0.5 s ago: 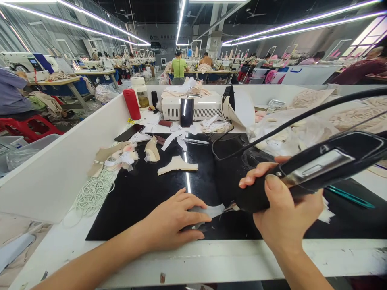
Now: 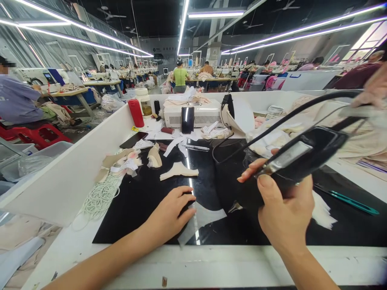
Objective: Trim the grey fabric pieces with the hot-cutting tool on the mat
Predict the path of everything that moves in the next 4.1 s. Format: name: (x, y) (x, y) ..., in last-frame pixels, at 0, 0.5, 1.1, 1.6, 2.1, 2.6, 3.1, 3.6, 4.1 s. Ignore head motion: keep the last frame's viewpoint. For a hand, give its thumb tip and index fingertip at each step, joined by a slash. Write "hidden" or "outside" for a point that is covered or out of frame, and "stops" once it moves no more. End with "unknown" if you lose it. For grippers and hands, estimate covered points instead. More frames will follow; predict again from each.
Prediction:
black hot-cutting tool: (293, 165) (292, 152) stops
sheer grey fabric piece: (201, 219) (199, 219) (180, 171) stops
left hand: (193, 210)/(197, 202) (192, 210)/(194, 211) (180, 168)/(177, 159) (176, 170)/(178, 163) (172, 166)/(173, 161) (184, 178)/(187, 174) (225, 214)/(225, 217) (260, 219)/(257, 209) (266, 224)/(265, 207)
right hand: (255, 171)/(267, 160) (224, 195)/(222, 184) (190, 169)/(187, 174) (184, 171)/(187, 167) (194, 188)/(190, 190) (287, 208)/(276, 204) (258, 202)/(259, 204) (266, 202)/(260, 206) (279, 210)/(269, 214)

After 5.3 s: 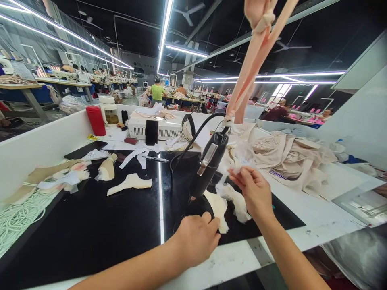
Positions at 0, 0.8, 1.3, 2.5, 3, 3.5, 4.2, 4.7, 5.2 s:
sheer grey fabric piece: (226, 168) (195, 235) (157, 239) (146, 248) (147, 232) (158, 226) (156, 221) stops
left hand: (220, 236)/(214, 229) (193, 207)/(195, 228) (166, 219)/(162, 223) (160, 229)/(152, 233) (151, 213)/(153, 217) (147, 226)/(158, 225) (146, 224)/(155, 219) stops
right hand: (241, 167)/(239, 171) (213, 226)/(203, 234) (179, 232)/(180, 228) (176, 221)/(169, 215) (166, 224)/(162, 231) (188, 225)/(183, 230) (231, 193)/(235, 188) (236, 194)/(239, 190) (233, 201)/(236, 197)

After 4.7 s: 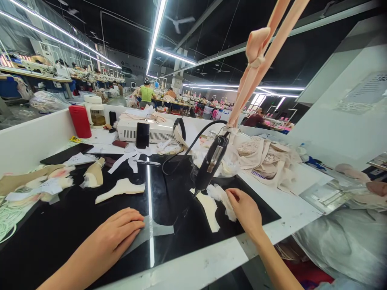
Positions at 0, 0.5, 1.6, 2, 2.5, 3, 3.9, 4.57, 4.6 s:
sheer grey fabric strip: (224, 200) (222, 198) (215, 227) (187, 240) (187, 244) (180, 246) (176, 247) (167, 244) (166, 244)
left hand: (139, 231)/(147, 226) (138, 230)/(145, 225) (140, 227)/(149, 225) (189, 249)/(191, 235) (197, 238)/(182, 238) (180, 234)/(171, 238) (177, 256)/(178, 255) (157, 236)/(141, 240) (156, 235)/(140, 240)
right hand: (224, 195)/(227, 191) (222, 201)/(224, 197) (214, 211)/(210, 217) (189, 233)/(186, 245) (185, 260)/(177, 227) (202, 241)/(198, 253) (177, 246)/(169, 244) (179, 236)/(188, 249) (180, 236)/(189, 249)

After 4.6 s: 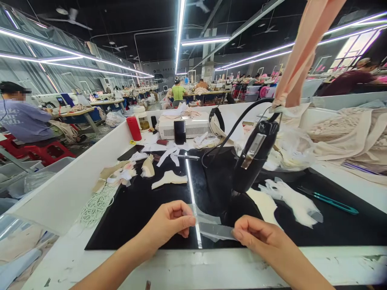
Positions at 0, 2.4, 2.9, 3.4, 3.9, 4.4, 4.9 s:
sheer grey fabric strip: (214, 231) (199, 252) (201, 247) (203, 242) (197, 226) stops
left hand: (203, 219)/(189, 222) (200, 257)/(195, 262) (187, 222)/(192, 222) (189, 231)/(195, 230) (192, 235)/(196, 223) (187, 234)/(189, 232) (185, 237)/(184, 238)
right hand: (228, 227)/(240, 243) (200, 238)/(190, 248) unknown

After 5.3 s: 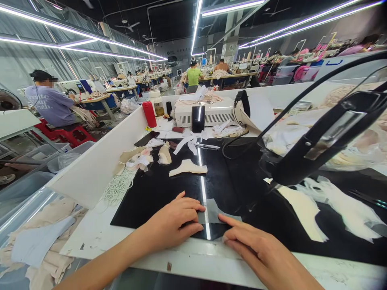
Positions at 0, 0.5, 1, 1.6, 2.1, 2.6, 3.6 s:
sheer grey fabric piece: (214, 210) (214, 210) (214, 210) (214, 210) (214, 210) (214, 210) (205, 208)
sheer grey fabric strip: (212, 217) (212, 218) (208, 219) (201, 230) (212, 243) (217, 218) (209, 217)
left hand: (201, 228)/(195, 233) (198, 228)/(199, 232) (193, 221)/(178, 227) (192, 234)/(201, 232) (201, 234)/(209, 223) (217, 211)/(209, 211) (203, 209)/(200, 217)
right hand: (225, 237)/(223, 250) (225, 237)/(225, 252) (225, 237)/(225, 252) (214, 251)/(212, 264) (214, 239)/(214, 255) (227, 214)/(226, 213) (221, 219)/(213, 213)

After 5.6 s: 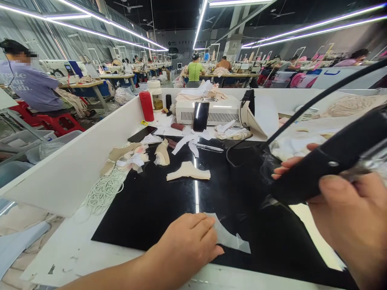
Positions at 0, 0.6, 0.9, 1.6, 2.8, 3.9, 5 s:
black hot-cutting tool: hidden (298, 175) (295, 175) (289, 174) outside outside outside
sheer grey fabric piece: (220, 233) (219, 229) (218, 228) (219, 229) (222, 234) (244, 243) (236, 237)
sheer grey fabric strip: (227, 238) (229, 240) (228, 240) (228, 241) (227, 238) (240, 240) (236, 238)
left hand: (226, 250)/(214, 236) (228, 252)/(215, 237) (228, 251)/(215, 237) (228, 251)/(216, 236) (224, 248)/(217, 234) (238, 271)/(239, 241) (237, 268)/(237, 248)

